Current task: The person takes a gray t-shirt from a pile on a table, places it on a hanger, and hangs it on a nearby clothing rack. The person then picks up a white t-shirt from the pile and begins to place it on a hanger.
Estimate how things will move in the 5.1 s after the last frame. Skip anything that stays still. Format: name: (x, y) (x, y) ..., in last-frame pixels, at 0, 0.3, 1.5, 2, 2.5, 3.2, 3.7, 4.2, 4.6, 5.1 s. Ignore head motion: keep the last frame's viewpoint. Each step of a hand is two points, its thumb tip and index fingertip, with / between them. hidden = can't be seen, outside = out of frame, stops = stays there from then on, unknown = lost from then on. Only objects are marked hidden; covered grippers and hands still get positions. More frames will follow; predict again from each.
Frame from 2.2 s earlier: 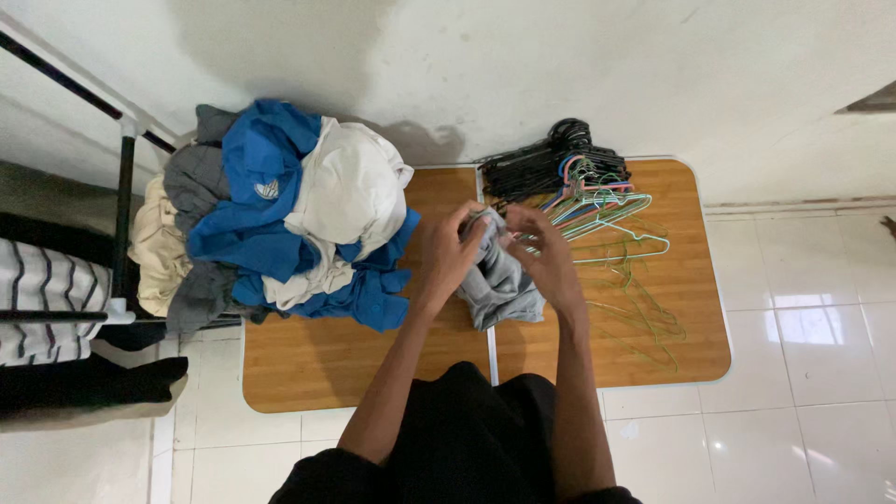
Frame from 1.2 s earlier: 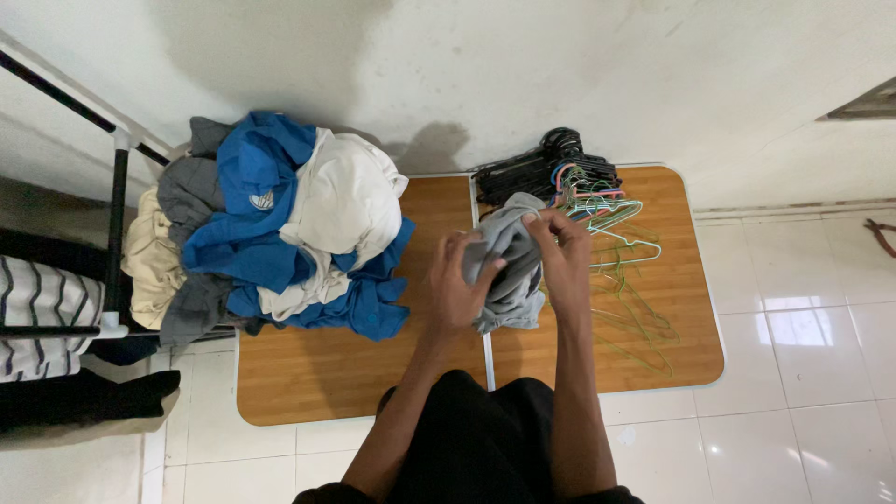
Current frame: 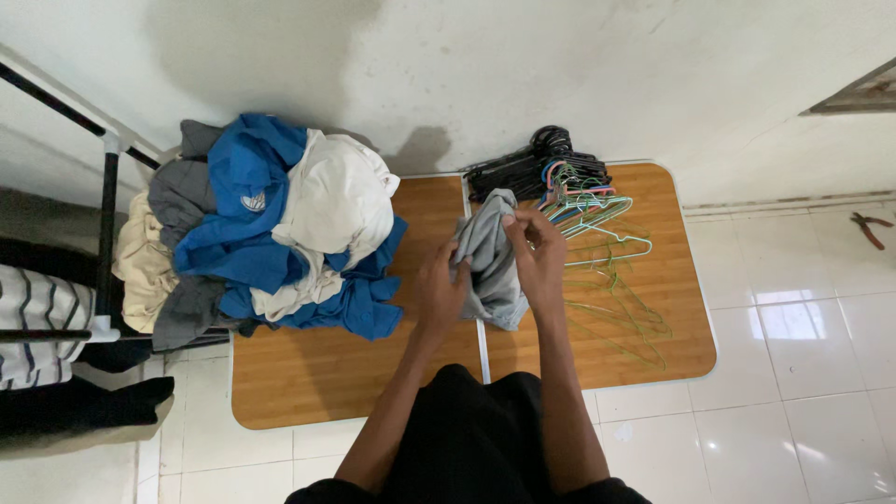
gray t-shirt: (491, 263) (494, 261) (508, 270) (478, 283) (492, 269) (492, 268) (469, 282) (475, 277) (484, 273) (487, 283)
left hand: (468, 258)/(458, 244) (427, 226)/(426, 229) (492, 226)/(489, 231) (481, 208)/(476, 216) (491, 245)/(486, 230) (461, 246)/(457, 239) (480, 222)/(480, 219) (476, 240)/(468, 229) (474, 250)/(472, 241) (482, 252)/(479, 241)
right hand: (507, 219)/(508, 221) (569, 216)/(566, 216) (552, 217)/(553, 208) (499, 234)/(504, 227) (502, 222)/(506, 212) (517, 222)/(523, 216) (480, 247)/(487, 241) (496, 233)/(503, 240) (503, 240)/(513, 245) (517, 247)/(526, 238)

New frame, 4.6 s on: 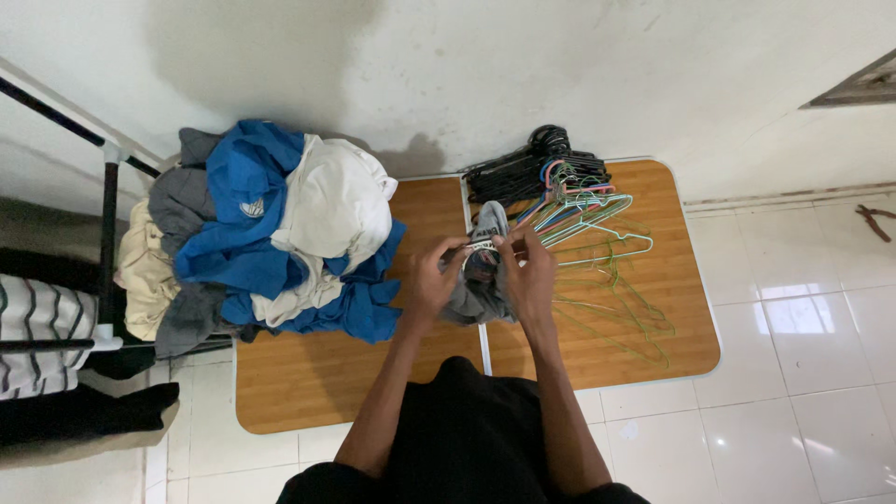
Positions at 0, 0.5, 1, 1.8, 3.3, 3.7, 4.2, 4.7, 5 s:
gray t-shirt: (479, 273) (482, 283) (469, 282) (491, 286) (490, 284) (485, 288) (470, 290) stops
left hand: (469, 251)/(467, 241) (476, 252)/(474, 242) (445, 230)/(441, 225) (483, 250)/(476, 246) (480, 248)/(479, 238) (483, 236)/(480, 236) (480, 230)/(478, 231) stops
right hand: (498, 240)/(508, 244) (511, 246)/(520, 237) (501, 257)/(507, 244) (505, 231)/(513, 229) (516, 246)/(518, 258) (525, 239)/(527, 239) (482, 255)/(497, 234) (495, 244)/(497, 234) (495, 243)/(497, 236)

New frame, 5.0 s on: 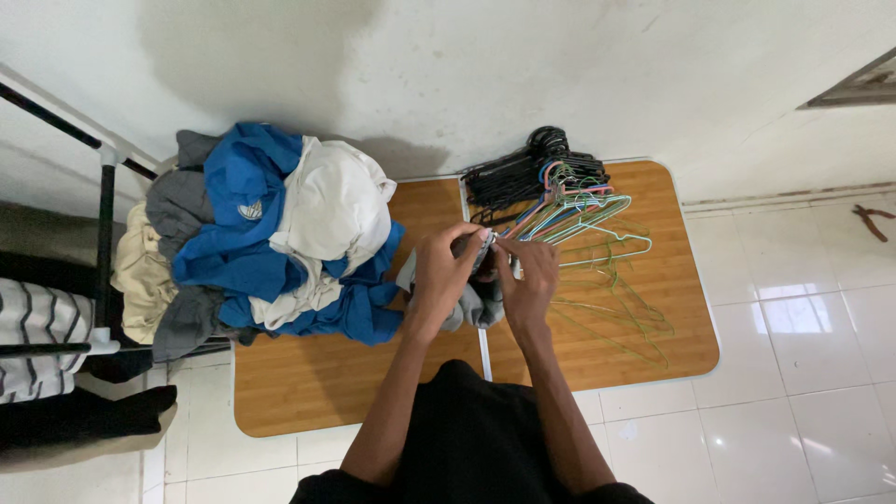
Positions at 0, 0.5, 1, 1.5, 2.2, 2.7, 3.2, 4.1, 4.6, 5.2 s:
gray t-shirt: (475, 287) (471, 288) (473, 286) (479, 277) (476, 294) (478, 279) (469, 284) (472, 262) (492, 275) (493, 265)
left hand: (486, 232)/(481, 232) (477, 228)/(473, 227) (464, 235)/(462, 227) (485, 255)/(481, 248) (480, 240)/(472, 237) (476, 225)/(464, 231) (490, 229)/(481, 233) (433, 232)/(433, 226) (487, 262)/(483, 245) (496, 253)/(493, 244)
right hand: (498, 247)/(500, 241) (494, 250)/(497, 243) (495, 249)/(501, 245) (504, 246)/(511, 245) (480, 262)/(497, 243) (506, 248)/(516, 241) (475, 265)/(478, 255) (509, 244)/(516, 238) (508, 230)/(514, 229) (515, 228)/(517, 231)

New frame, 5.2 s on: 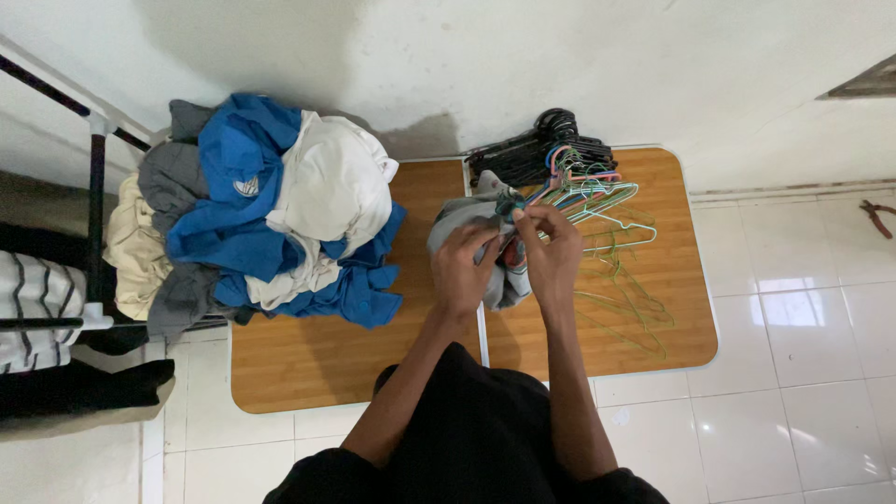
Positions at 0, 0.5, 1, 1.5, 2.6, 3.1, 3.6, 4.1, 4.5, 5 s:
gray t-shirt: (496, 252) (477, 262) (466, 268) (479, 279) (490, 271) (480, 272) (487, 279) (494, 272) (477, 270) (490, 274)
left hand: (498, 240)/(496, 230) (482, 220)/(479, 213) (475, 212)/(470, 215) (448, 214)/(436, 217) (482, 236)/(482, 230) (473, 223)/(464, 223) (483, 250)/(475, 237) (496, 240)/(490, 232) (484, 222)/(474, 218) (471, 232)/(466, 232)
right hand: (520, 215)/(521, 217) (484, 250)/(492, 221) (477, 250)/(486, 225) (503, 230)/(502, 224) (518, 228)/(525, 223) (507, 237)/(513, 233) (502, 228)/(503, 225) (516, 222)/(521, 220) (498, 244)/(503, 237) (525, 227)/(523, 221)

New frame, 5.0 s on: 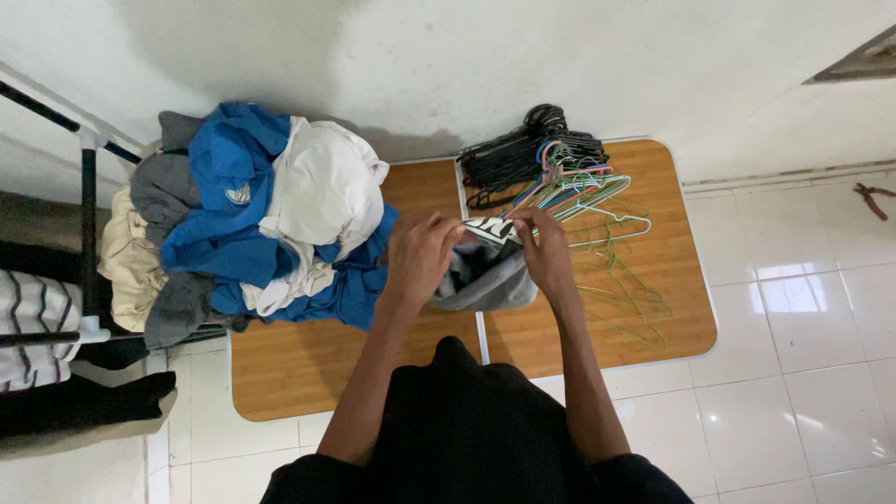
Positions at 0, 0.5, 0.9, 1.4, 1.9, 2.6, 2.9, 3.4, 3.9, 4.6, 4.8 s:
gray t-shirt: (483, 269) (468, 277) (471, 266) (484, 264) (481, 268) (472, 266) (477, 265) (501, 255) (499, 260) (479, 260) (488, 262)
left hand: (462, 227)/(457, 228) (471, 216)/(463, 222) (460, 205)/(453, 200) (478, 244)/(475, 216) (465, 232)/(462, 224) (485, 215)/(477, 218) (477, 222)/(465, 214) (493, 269)/(487, 230) (476, 229)/(473, 221) (464, 202)/(452, 188) (500, 240)/(491, 229)
right hand: (516, 221)/(514, 215) (480, 242)/(489, 239) (497, 219)/(495, 219) (496, 214)/(492, 219) (499, 213)/(495, 217) (497, 224)/(505, 221) (501, 214)/(503, 215) (529, 202)/(528, 207) (527, 205)/(532, 204) (502, 216)/(507, 216) (501, 211)/(504, 209)

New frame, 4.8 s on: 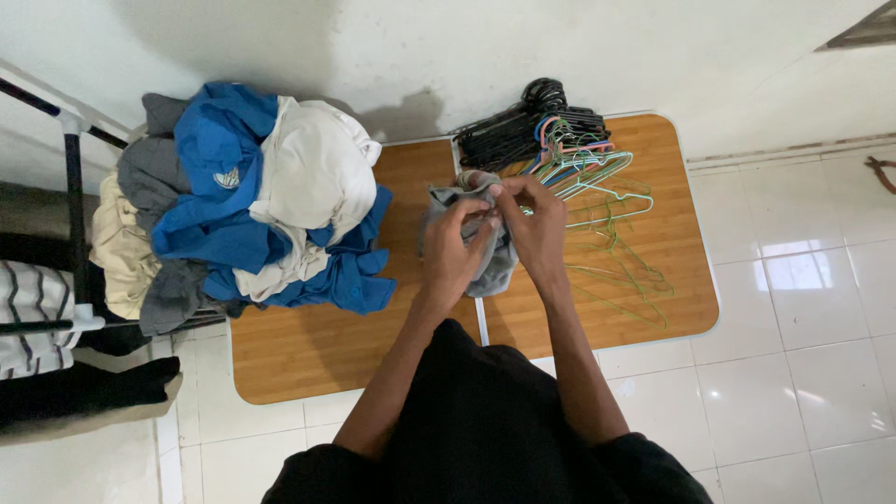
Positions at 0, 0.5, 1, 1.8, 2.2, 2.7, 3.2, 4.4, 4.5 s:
gray t-shirt: (484, 241) (478, 240) (465, 240) (477, 239) (481, 240) (473, 240) (476, 247) stops
left hand: (497, 218)/(488, 207) (478, 203)/(469, 193) (457, 182)/(448, 178) (477, 227)/(462, 215) (465, 202)/(460, 197) (451, 184)/(448, 182) (472, 219)/(471, 207) (483, 222)/(478, 218) (474, 215)/(469, 213)
right hand: (498, 188)/(501, 186) (486, 200)/(482, 195) (476, 221)/(479, 197) (496, 193)/(496, 192) (496, 204)/(502, 177) (504, 210)/(503, 213) (494, 208)/(497, 202) (509, 205)/(510, 202) (511, 205)/(512, 204)

